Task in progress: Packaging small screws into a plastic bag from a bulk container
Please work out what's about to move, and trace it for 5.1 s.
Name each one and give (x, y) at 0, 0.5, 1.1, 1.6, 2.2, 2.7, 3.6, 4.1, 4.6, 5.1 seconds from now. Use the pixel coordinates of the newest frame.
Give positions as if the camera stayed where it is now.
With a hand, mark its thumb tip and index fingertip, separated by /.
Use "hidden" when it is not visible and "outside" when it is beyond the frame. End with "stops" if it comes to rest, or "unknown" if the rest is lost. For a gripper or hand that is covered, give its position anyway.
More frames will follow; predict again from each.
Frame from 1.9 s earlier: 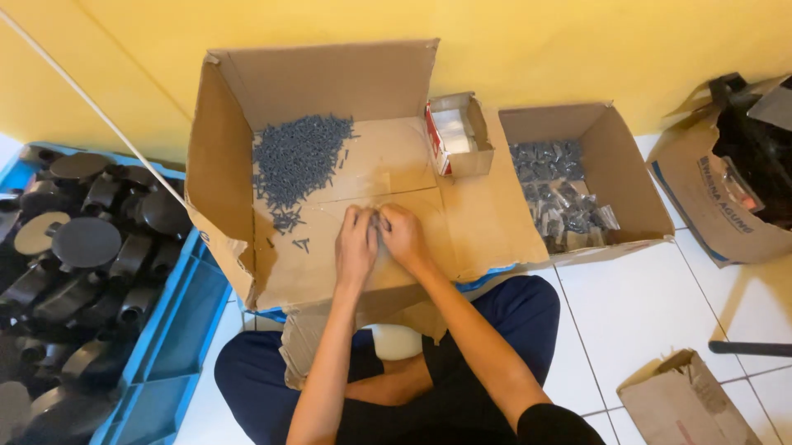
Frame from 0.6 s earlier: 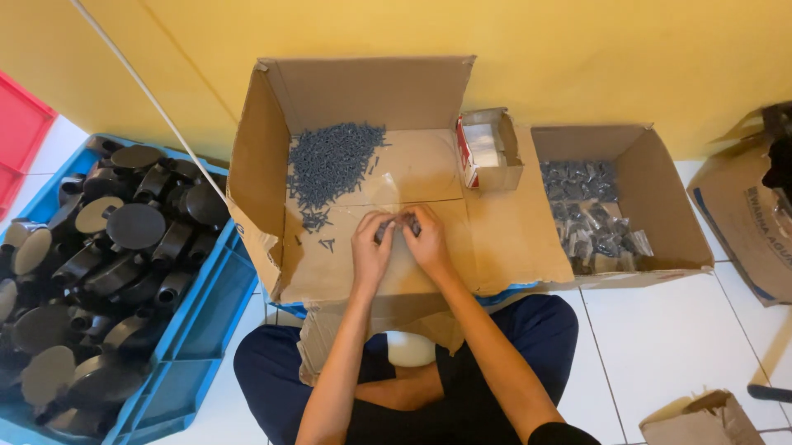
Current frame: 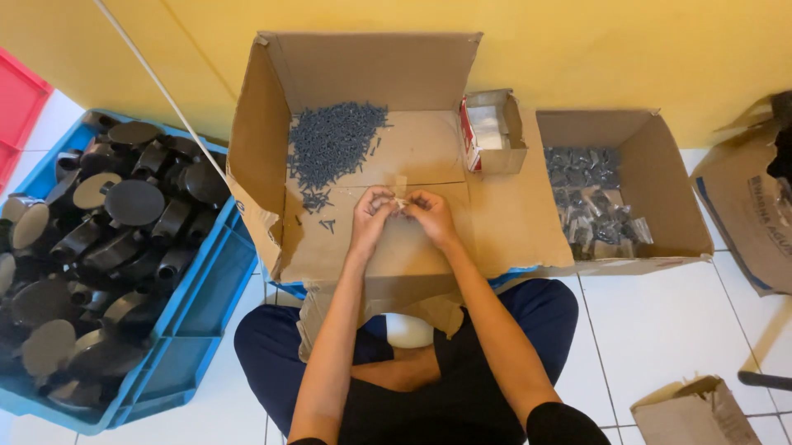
small clear plastic bag: (401, 197) (395, 219) (395, 215) (399, 206) (396, 208) stops
left hand: (394, 202)/(391, 193) (390, 209)/(389, 202) (390, 210)/(386, 195) (409, 224)/(398, 199) (391, 218)/(388, 211) (394, 226)/(391, 207) (389, 224)/(387, 216) (390, 223)/(388, 212) stops
right hand: (406, 208)/(405, 201) (401, 215)/(399, 213) (403, 202)/(400, 204) (402, 208)/(400, 201) (401, 214)/(408, 191) (400, 216)/(400, 205) (408, 218)/(411, 214) (402, 220)/(404, 210) (406, 220)/(410, 218) (401, 223)/(404, 214)

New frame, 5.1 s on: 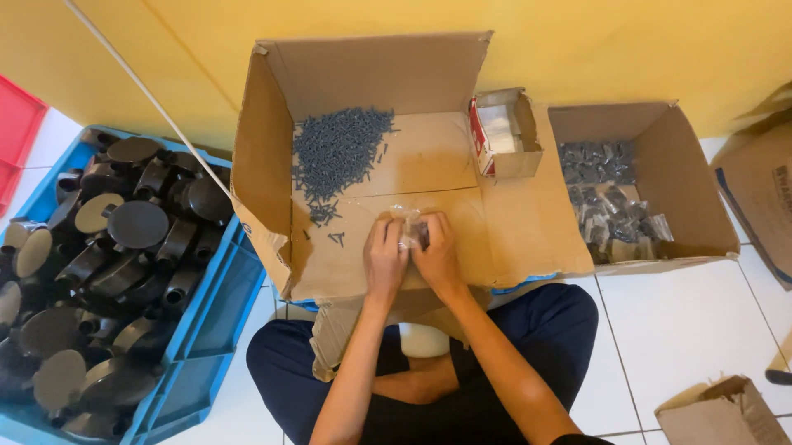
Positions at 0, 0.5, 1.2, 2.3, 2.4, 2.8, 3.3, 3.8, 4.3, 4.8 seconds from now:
small clear plastic bag: (407, 225) (409, 222) (409, 227) (414, 248) (415, 246) (415, 246) (415, 241) (411, 244) (409, 243) (403, 240)
left hand: (402, 234)/(403, 219) (400, 237)/(402, 229) (399, 233)/(401, 220) (406, 233)/(410, 225) (402, 232)/(405, 224) (412, 237)/(412, 231) (397, 228)/(391, 232) (400, 230)/(400, 233) (402, 235)/(390, 209) (387, 233)/(382, 211)

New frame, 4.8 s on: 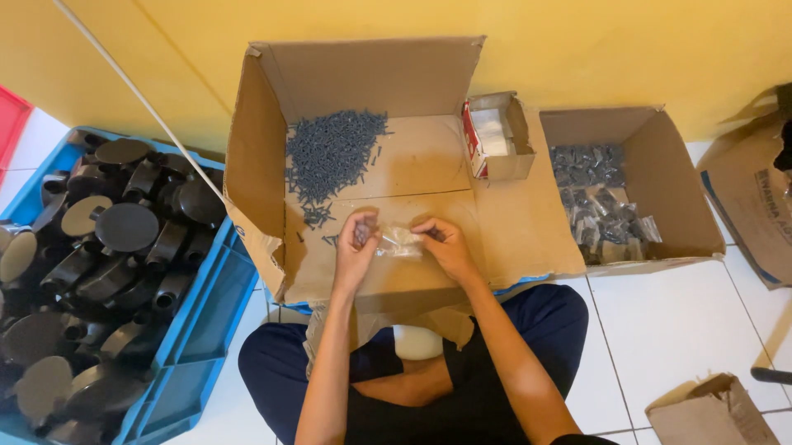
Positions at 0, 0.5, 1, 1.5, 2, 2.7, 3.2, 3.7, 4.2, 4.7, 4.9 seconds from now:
small clear plastic bag: (397, 241) (414, 239) (415, 231) (408, 237) (407, 242) (408, 245) (405, 227) (403, 225) (401, 225) (408, 224) (407, 223)
left hand: (381, 234)/(376, 212) (403, 235)/(398, 234) (403, 235)/(400, 240) (399, 238)/(398, 236) (391, 237)/(387, 223) (391, 234)/(391, 232) stops
right hand: (415, 237)/(415, 228) (418, 229)/(420, 221) (427, 224)/(425, 220) (415, 237)/(411, 232) (414, 242)/(410, 237) (411, 241)/(409, 238) (423, 230)/(421, 222) (418, 233)/(422, 212) (404, 246)/(403, 241) (407, 244)/(410, 239) (408, 243)/(412, 234)

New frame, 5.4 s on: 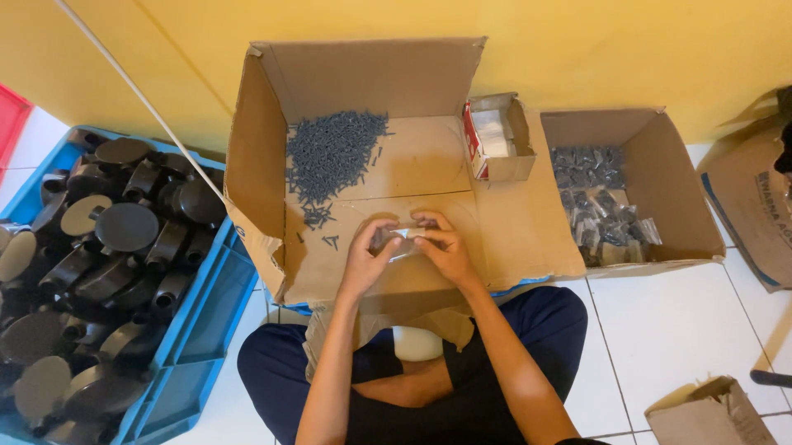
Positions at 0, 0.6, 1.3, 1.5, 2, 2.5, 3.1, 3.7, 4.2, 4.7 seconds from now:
small clear plastic bag: (402, 241) (404, 245) (396, 234) (390, 236) (391, 241) (391, 240) (402, 264) (404, 277) (407, 275) (404, 234)
left hand: (402, 239)/(398, 221) (402, 237)/(402, 234) (384, 231)/(387, 229) (375, 227)/(378, 225) (374, 226)/(378, 224) (373, 226)/(376, 224) (389, 230)/(404, 233) (383, 229)/(393, 255) (406, 245)/(397, 262) (405, 247)/(400, 230)
right hand: (413, 240)/(409, 237) (411, 239)/(409, 235) (409, 239)/(411, 227) (397, 254)/(400, 243) (397, 257)/(402, 257) (396, 262)/(401, 255) (417, 246)/(414, 249) (425, 249)/(419, 262) (420, 255)/(413, 256) (420, 244)/(409, 239)

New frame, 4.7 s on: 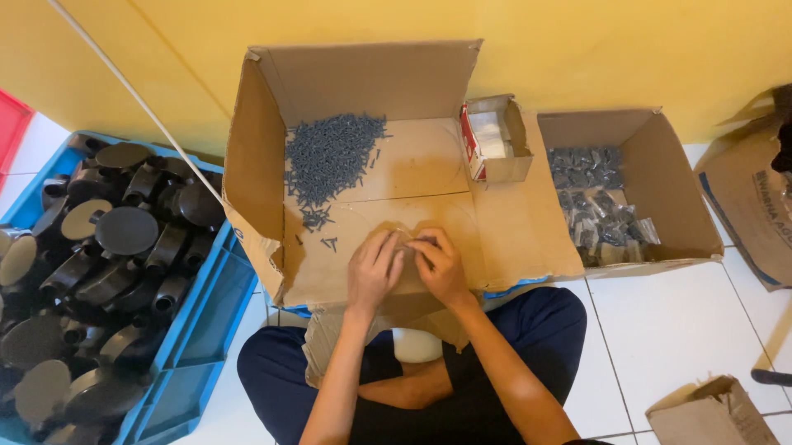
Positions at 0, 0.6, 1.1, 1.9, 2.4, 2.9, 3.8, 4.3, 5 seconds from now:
small clear plastic bag: (402, 239) (406, 220) (409, 222) (402, 223) (387, 227) (386, 232) (387, 244) (385, 251) (382, 243)
left hand: (403, 251)/(398, 235) (411, 262)/(412, 239) (413, 260)/(414, 238) (406, 255)/(411, 240) (381, 246)/(374, 229) (379, 244)/(380, 236) (378, 250)/(379, 237) (380, 267)/(379, 241) (383, 271)/(376, 239)
right hand: (417, 248)/(407, 244) (419, 242)/(426, 216) (417, 244)/(416, 221) (413, 238)/(410, 222) (396, 247)/(388, 241) (396, 241)/(396, 235) (393, 248)/(387, 239) (391, 259)/(388, 238) (382, 266)/(382, 240)

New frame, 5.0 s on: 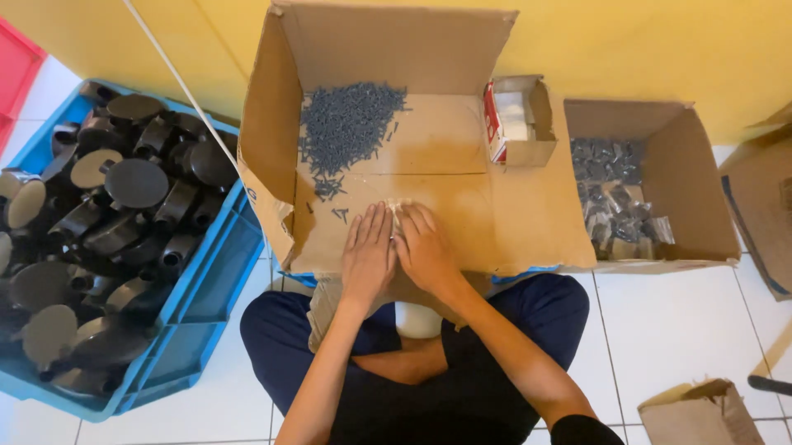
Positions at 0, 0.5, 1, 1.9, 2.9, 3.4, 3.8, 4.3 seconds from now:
small clear plastic bag: (395, 215) (395, 205) (395, 209) (398, 208) (409, 211) (411, 204) (406, 199) (401, 210)
left hand: (394, 244)/(389, 211) (394, 240)/(388, 205) (395, 239)/(388, 204) (394, 233)/(391, 210) (407, 223)/(407, 209) (405, 220)/(388, 196) (407, 220)/(391, 199) (410, 226)/(394, 198)
right hand: (394, 239)/(396, 212) (378, 248)/(388, 203) (385, 236)/(403, 198) (405, 234)/(405, 204) (421, 227)/(419, 224) (419, 227)/(418, 222) (418, 228)/(416, 221) (419, 227)/(411, 213)

